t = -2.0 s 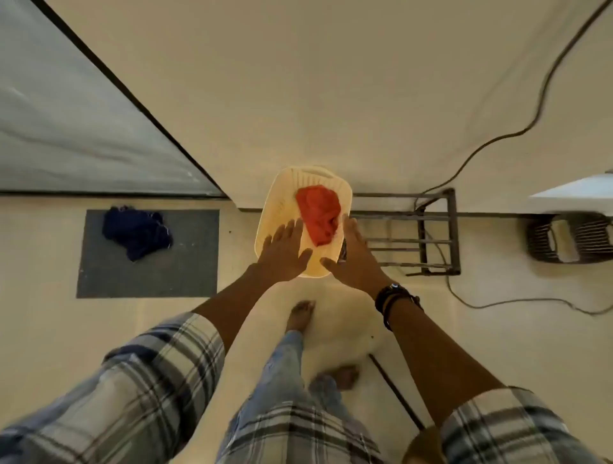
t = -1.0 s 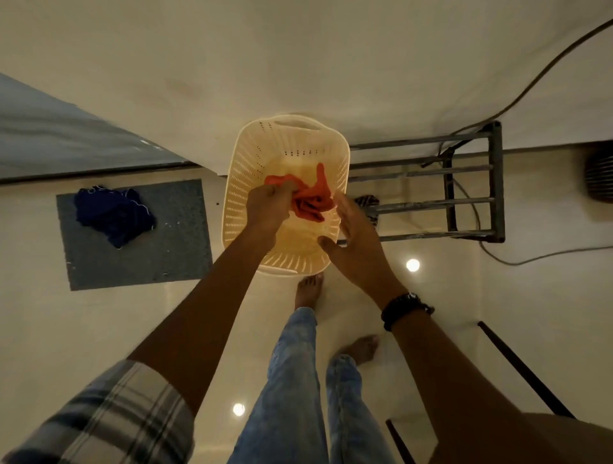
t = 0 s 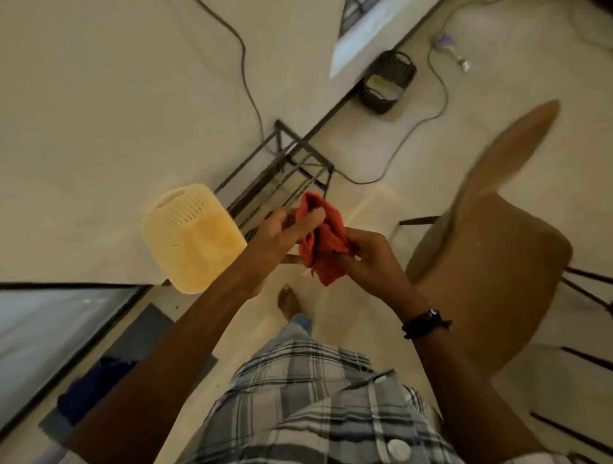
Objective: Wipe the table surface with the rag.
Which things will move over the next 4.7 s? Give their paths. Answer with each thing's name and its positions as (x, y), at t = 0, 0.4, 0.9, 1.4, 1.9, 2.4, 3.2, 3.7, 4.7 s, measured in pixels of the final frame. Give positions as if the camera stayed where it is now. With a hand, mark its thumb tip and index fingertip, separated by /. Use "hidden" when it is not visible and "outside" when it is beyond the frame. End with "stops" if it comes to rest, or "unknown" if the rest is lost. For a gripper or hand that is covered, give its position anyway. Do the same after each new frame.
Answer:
red rag: (324, 239) (508, 388) outside outside outside outside outside outside outside
left hand: (322, 220)/(317, 216) (500, 349)/(518, 326) outside outside outside outside outside outside outside
right hand: (327, 245)/(319, 238) (541, 432)/(547, 394) outside outside outside outside outside outside outside

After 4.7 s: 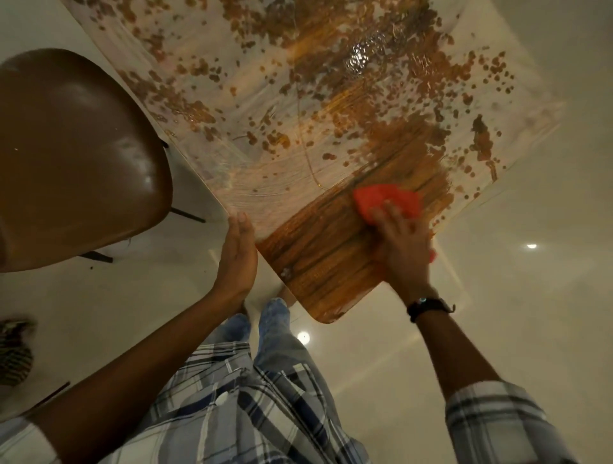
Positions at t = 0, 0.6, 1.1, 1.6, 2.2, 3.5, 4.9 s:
red rag: (393, 216) (338, 261) (336, 298) (334, 256) (338, 194) (465, 130) (421, 166)
left hand: (242, 215)/(240, 207) (245, 212)/(248, 206) (249, 222)/(239, 210) (261, 193)/(238, 177) (309, 110)/(307, 91) (404, 65)/(423, 54) (406, 64)/(427, 54)
right hand: (378, 237)/(376, 209) (329, 294)/(321, 260) (344, 330)/(318, 300) (316, 276)/(307, 248) (329, 219)/(317, 187) (448, 129)/(462, 109) (403, 172)/(421, 144)

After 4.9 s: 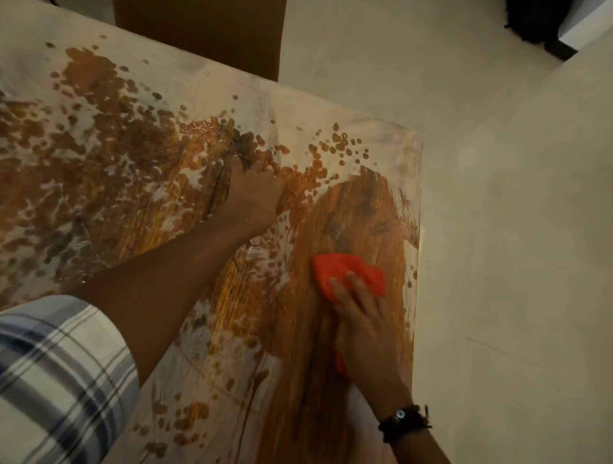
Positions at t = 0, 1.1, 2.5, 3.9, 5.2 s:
red rag: (352, 298) (396, 249) (376, 143) (359, 145) (323, 238)
left hand: (260, 207)/(272, 179) (253, 217)/(266, 179) (254, 208)/(275, 171) (258, 207)/(276, 163) (256, 202)/(273, 167)
right hand: (340, 314)/(336, 278) (381, 244)/(386, 222) (363, 127)/(368, 111) (343, 126)/(345, 109) (301, 241)/(305, 209)

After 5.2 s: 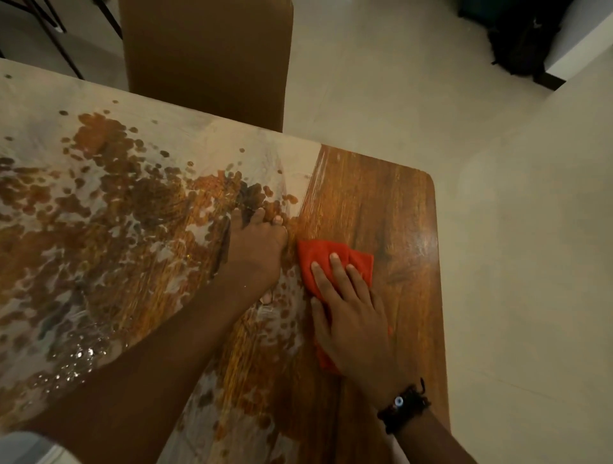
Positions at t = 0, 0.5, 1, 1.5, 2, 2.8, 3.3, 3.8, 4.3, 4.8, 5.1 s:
red rag: (339, 295) (330, 195) (333, 269) (323, 374) (328, 275) (302, 319) outside outside outside outside outside
left hand: (266, 257)/(283, 219) (268, 265)/(281, 220) (276, 255)/(286, 219) (271, 251)/(279, 231) (270, 257)/(278, 222) (205, 450)/(209, 371) (209, 454)/(212, 384) (203, 442)/(209, 382) (205, 455)/(206, 380) (206, 423)/(213, 382) (154, 455)/(165, 387)
right hand: (315, 299)/(318, 263) (317, 185)/(323, 163) (317, 258)/(320, 229) (296, 371)/(296, 330) (312, 267)/(313, 237) (279, 307)/(287, 272) (256, 455)/(262, 404) outside outside/(270, 420) outside/(230, 462) outside

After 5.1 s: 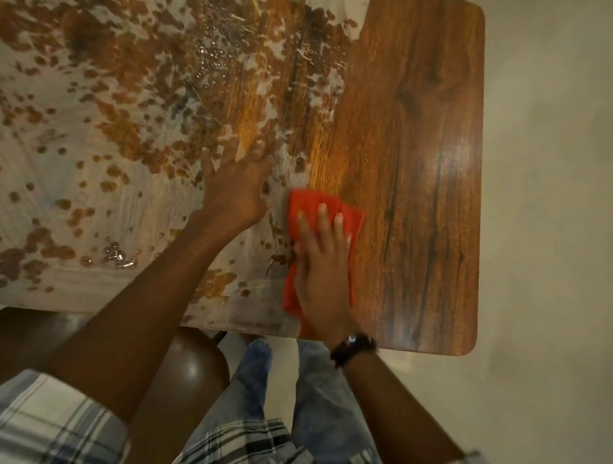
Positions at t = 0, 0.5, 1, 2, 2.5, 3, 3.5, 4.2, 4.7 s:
red rag: (322, 249) (331, 188) (305, 291) (349, 111) (323, 201) (337, 87) (363, 33) (373, 6) (342, 62)
left hand: (268, 198)/(271, 153) (269, 199)/(266, 152) (259, 198)/(264, 148) (270, 140)/(271, 96) (272, 149)/(270, 88) (272, 153)/(273, 86) (267, 100)/(264, 43) (272, 98)/(267, 31) (272, 98)/(267, 30)
right hand: (302, 245)/(304, 211) (316, 174)/(317, 148) (289, 302)/(278, 267) (339, 101)/(333, 79) (321, 214)/(299, 183) (325, 83)/(312, 58) (354, 24)/(345, 3) outside (333, 63)/(321, 38)

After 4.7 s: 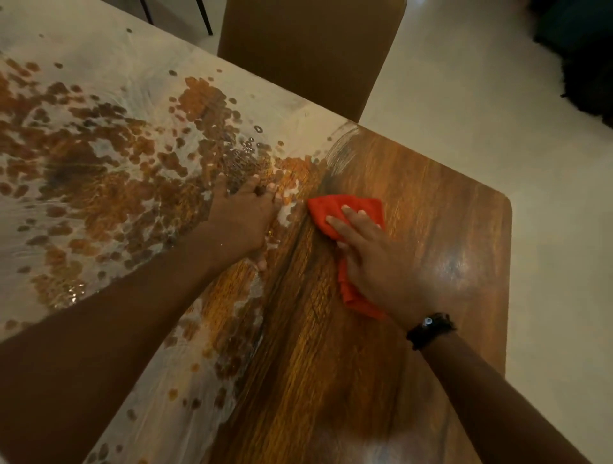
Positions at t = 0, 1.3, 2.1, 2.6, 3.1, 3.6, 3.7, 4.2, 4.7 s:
red rag: (352, 244) (316, 253) (232, 369) (286, 229) (301, 289) outside outside outside (226, 462)
left hand: (264, 266)/(278, 189) (265, 262)/(277, 195) (150, 396)/(150, 293) (141, 389)/(150, 296) (147, 401)/(149, 297) (143, 402)/(149, 299) (142, 403)/(150, 298) (143, 404)/(151, 299) (76, 458)/(58, 382)
right hand: (342, 243)/(333, 214) (298, 248)/(290, 217) (222, 391)/(193, 354) (266, 220)/(259, 191) (290, 283)/(279, 253) outside outside outside outside/(187, 429)

